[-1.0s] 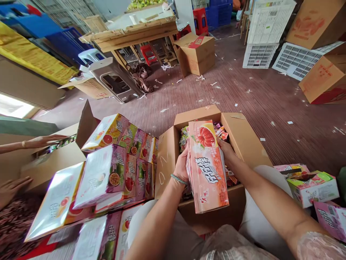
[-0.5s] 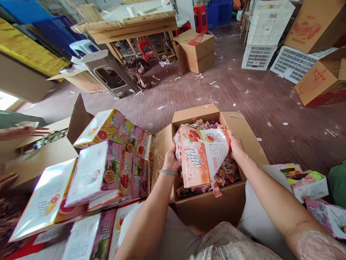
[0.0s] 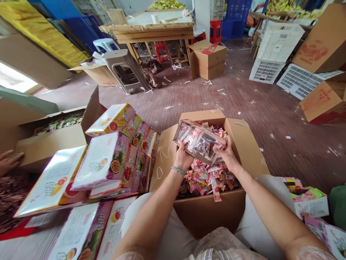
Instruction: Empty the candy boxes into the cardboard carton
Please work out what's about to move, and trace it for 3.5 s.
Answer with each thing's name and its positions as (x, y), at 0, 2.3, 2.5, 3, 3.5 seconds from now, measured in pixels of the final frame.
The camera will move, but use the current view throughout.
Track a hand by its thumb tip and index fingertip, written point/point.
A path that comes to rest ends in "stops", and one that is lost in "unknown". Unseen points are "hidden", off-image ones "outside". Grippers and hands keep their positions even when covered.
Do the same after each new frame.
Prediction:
orange grapefruit candy box: (200, 142) (227, 132) (286, 146) outside hidden
left hand: (182, 139)/(191, 133) (215, 161)/(213, 167) (206, 168)/(201, 174) (181, 145)/(181, 149) (166, 144)/(169, 149)
right hand: (213, 149)/(224, 133) (259, 140)/(254, 139) (336, 167)/(338, 165) (220, 191)/(219, 175) (220, 161)/(218, 163)

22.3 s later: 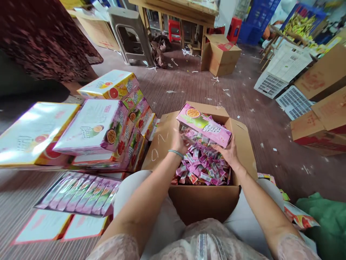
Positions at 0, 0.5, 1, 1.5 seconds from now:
purple passion fruit candy box: (204, 126) (201, 121) (191, 107) (193, 108)
left hand: (173, 127)/(186, 128) (185, 125)/(181, 118) (181, 122)/(160, 108) (183, 125)/(164, 110)
right hand: (212, 144)/(224, 131) (218, 119)/(220, 102) (211, 136)/(224, 115) (204, 147)/(204, 141)

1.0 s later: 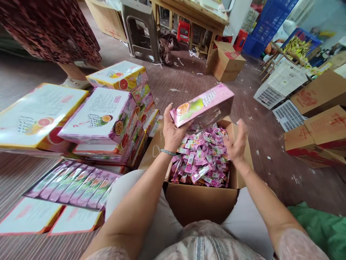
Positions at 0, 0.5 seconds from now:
right hand: (218, 138)/(232, 119) (205, 149)/(205, 143)

